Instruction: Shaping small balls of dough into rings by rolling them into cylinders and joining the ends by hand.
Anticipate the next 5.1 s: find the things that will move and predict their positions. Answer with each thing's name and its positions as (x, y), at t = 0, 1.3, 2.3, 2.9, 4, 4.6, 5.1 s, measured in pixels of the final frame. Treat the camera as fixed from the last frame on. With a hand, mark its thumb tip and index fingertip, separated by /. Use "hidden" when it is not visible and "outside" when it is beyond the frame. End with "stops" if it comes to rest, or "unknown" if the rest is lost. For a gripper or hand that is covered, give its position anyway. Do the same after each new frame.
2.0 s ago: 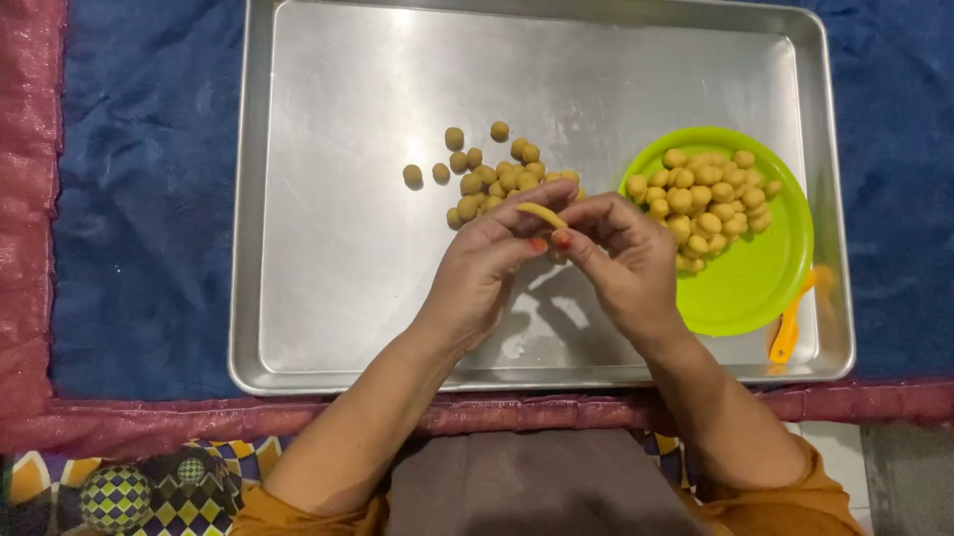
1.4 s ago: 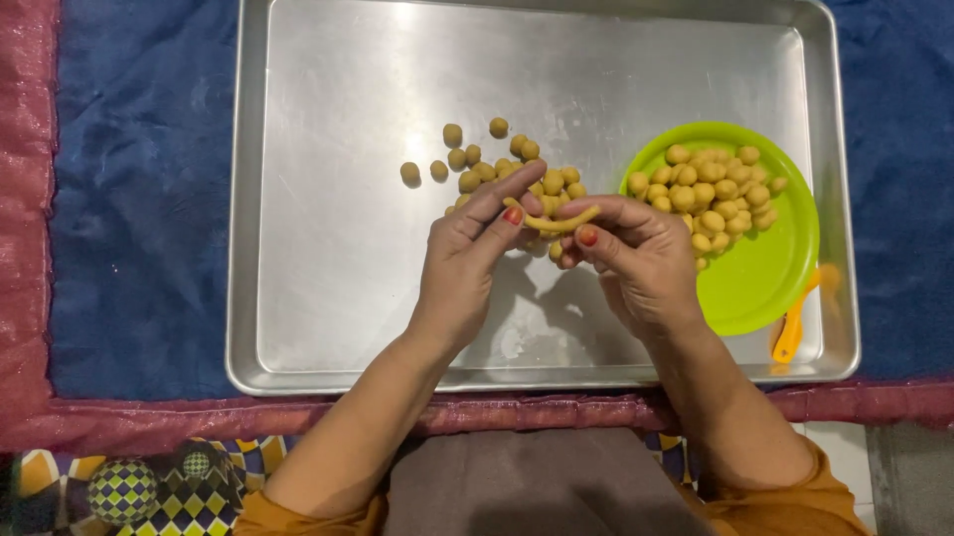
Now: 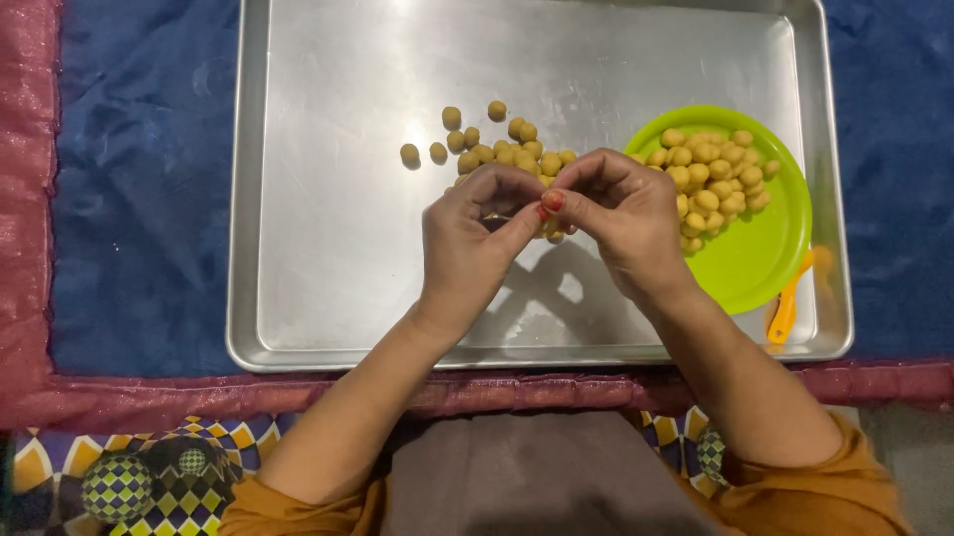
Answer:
yellow dough piece: (546, 211) outside outside outside outside outside outside
left hand: (551, 203)/(542, 190) (240, 10)/outside outside outside (279, 9)/(272, 2) (264, 5)/outside (283, 20)/outside
right hand: (540, 196)/(551, 190) outside outside outside outside outside outside

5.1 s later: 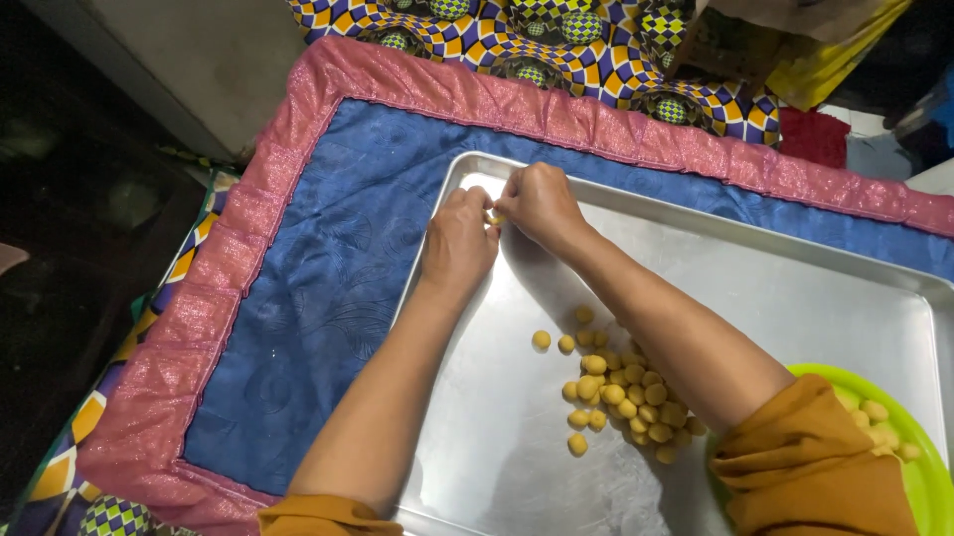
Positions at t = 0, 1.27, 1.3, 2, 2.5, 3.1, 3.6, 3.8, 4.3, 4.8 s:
yellow dough piece: (492, 217) (491, 195) (490, 196) (479, 196) (477, 195) (482, 197) (490, 208) stops
yellow dough piece: (541, 339) (541, 339) (541, 339) (541, 339) (541, 339) (541, 339) (562, 353) (622, 398) (755, 504) outside
left hand: (491, 232)/(486, 211) (480, 197)/(476, 204) (478, 196)/(476, 203) (468, 218)/(470, 226) (467, 219)/(470, 223) (464, 223)/(468, 226) (508, 237)/(494, 242) (544, 224)/(612, 223) (663, 374)/(706, 305) (668, 388)/(768, 387)
right hand: (497, 204)/(507, 207) (503, 187)/(502, 183) (505, 187)/(504, 182) (491, 213)/(497, 195) (483, 208)/(484, 204) (500, 189)/(499, 188) (549, 344)/(545, 327) (569, 341)/(562, 311) outside/(701, 413) outside/(766, 412)

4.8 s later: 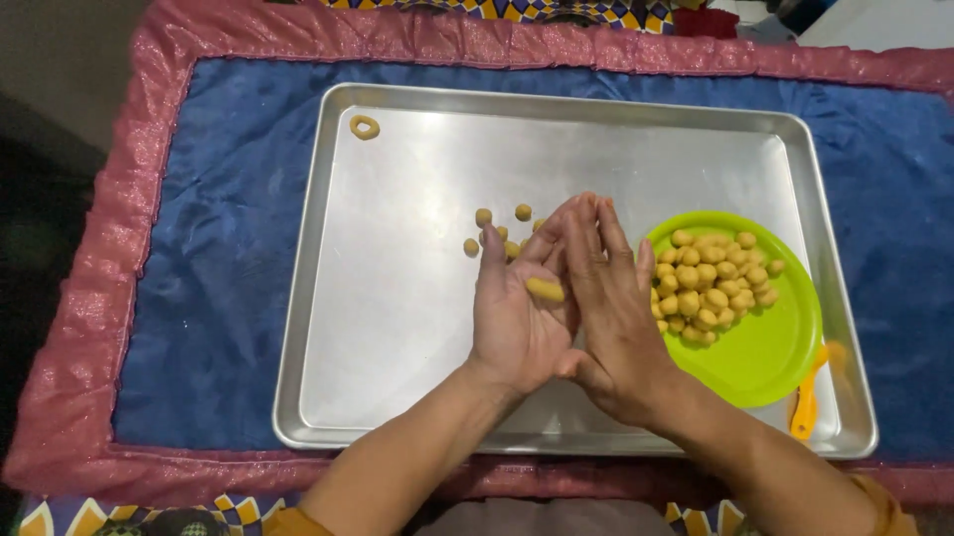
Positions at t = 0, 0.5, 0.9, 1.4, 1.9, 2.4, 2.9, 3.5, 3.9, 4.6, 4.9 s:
yellow dough piece: (544, 289) (552, 290) (557, 290) (557, 291) (557, 291) (559, 291) (562, 292) (535, 293) stops
left hand: (488, 225)/(579, 205) (468, 230)/(580, 202) stops
right hand: (558, 361)/(570, 223) (527, 432)/(526, 299) (541, 382)/(566, 253) (512, 410)/(518, 284) (530, 382)/(553, 254) (511, 455)/(511, 311) (558, 366)/(601, 228) (516, 399)/(533, 266) (519, 425)/(515, 297) (519, 423)/(521, 295) (522, 417)/(524, 282)

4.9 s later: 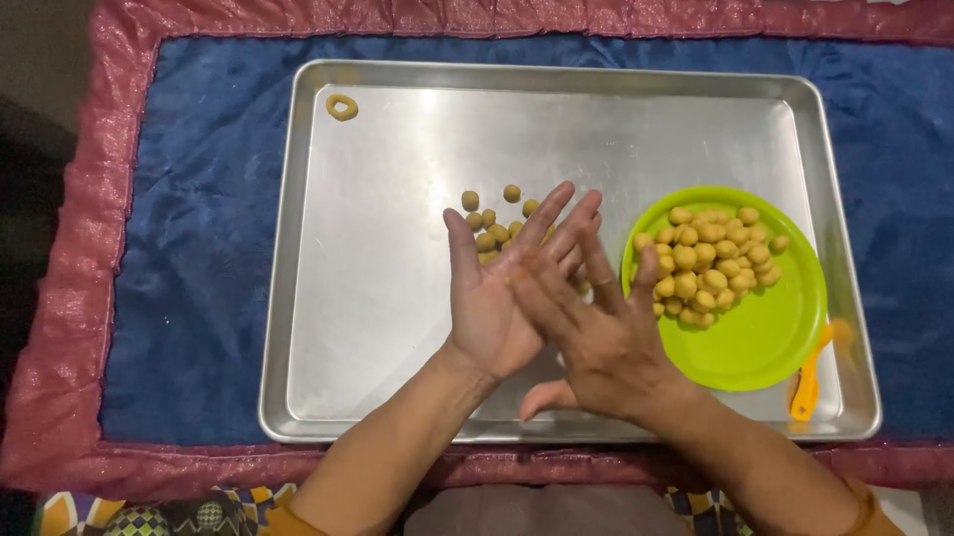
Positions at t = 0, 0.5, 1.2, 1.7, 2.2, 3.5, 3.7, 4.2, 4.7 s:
yellow dough piece: (518, 284) (525, 283) (548, 280) (566, 277) (593, 250) (589, 256) (583, 257) (437, 175) (334, 140)
left hand: (442, 213)/(568, 187) (444, 216)/(577, 190) (452, 213)/(586, 196) (496, 219)/(608, 201) (602, 255)/(605, 247) (571, 251)/(582, 236) (567, 252)/(578, 236) (397, 186)/(392, 156) (311, 157)/(285, 126)
right hand: (513, 410)/(513, 268) (513, 400)/(523, 258) (509, 406)/(521, 265) (546, 286)/(564, 255) (589, 267)/(599, 215) (600, 251)/(598, 233) (587, 248)/(589, 235) (429, 164)/(430, 156) (330, 125)/(325, 120)

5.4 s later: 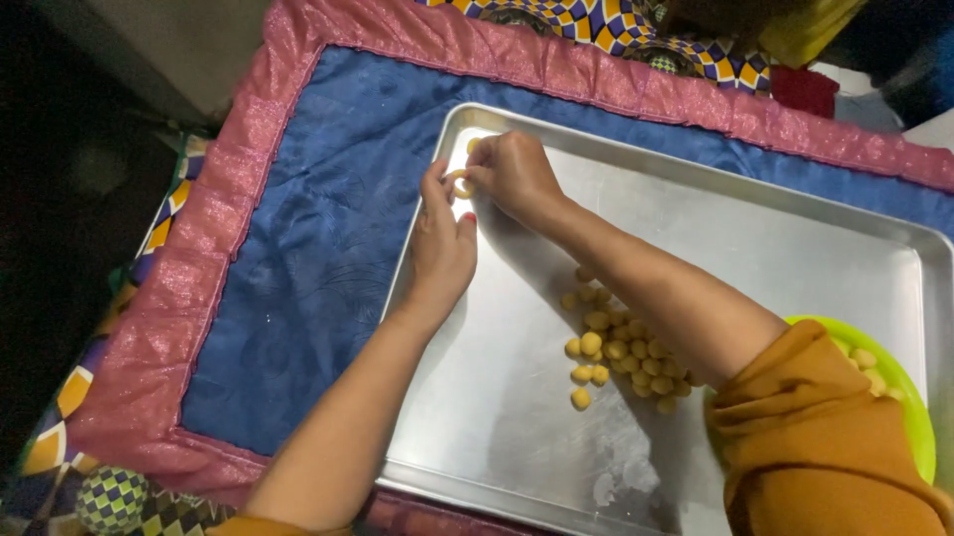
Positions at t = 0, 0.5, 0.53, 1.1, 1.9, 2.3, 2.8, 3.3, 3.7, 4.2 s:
yellow dough piece: (584, 274) (584, 274) (584, 274) (611, 308) (668, 383) hidden hidden hidden hidden (661, 381)
left hand: (467, 221)/(443, 159) (465, 220)/(441, 161) (465, 220)/(442, 163) (492, 205)/(487, 182) (674, 387)/(756, 305) (663, 349)/(757, 295) (637, 326)/(753, 316) (637, 324)/(751, 328) (628, 321)/(746, 328) (642, 317)/(758, 332)
right hand: (465, 176)/(471, 169) (513, 200)/(511, 198) (520, 211)/(523, 207) (542, 261)/(545, 243) (666, 522)/(731, 365) outside/(681, 417) outside/(690, 389) outside/(676, 396) (638, 513)/(682, 377) (665, 507)/(718, 367)

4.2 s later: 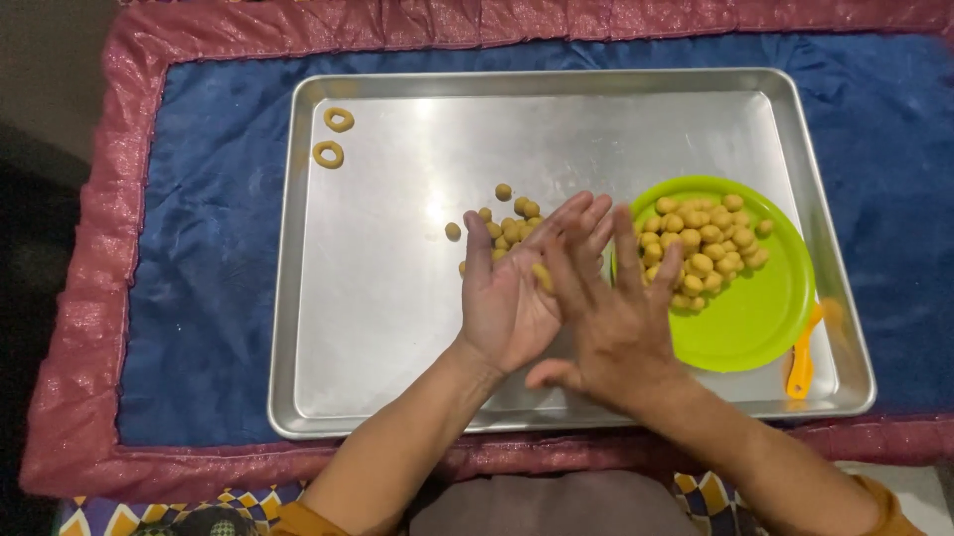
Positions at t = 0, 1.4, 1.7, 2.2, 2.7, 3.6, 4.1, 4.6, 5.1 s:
yellow dough piece: (543, 277) (543, 289) (534, 284) (535, 278) (529, 278) (518, 277) (537, 279) (551, 276) (566, 273)
left hand: (466, 212)/(585, 198) (453, 218)/(583, 196) (449, 219)/(567, 190) (447, 213)/(582, 197) (443, 219)/(560, 186) (450, 217)/(574, 194) (449, 214)/(581, 198) (445, 215)/(575, 193) (499, 215)/(587, 209)
right hand: (523, 375)/(550, 239) (528, 383)/(533, 251) (515, 385)/(533, 255) (522, 372)/(529, 243) (504, 406)/(509, 277) (506, 388)/(518, 256) (516, 357)/(536, 236) (498, 411)/(494, 289) (555, 260)/(562, 249)

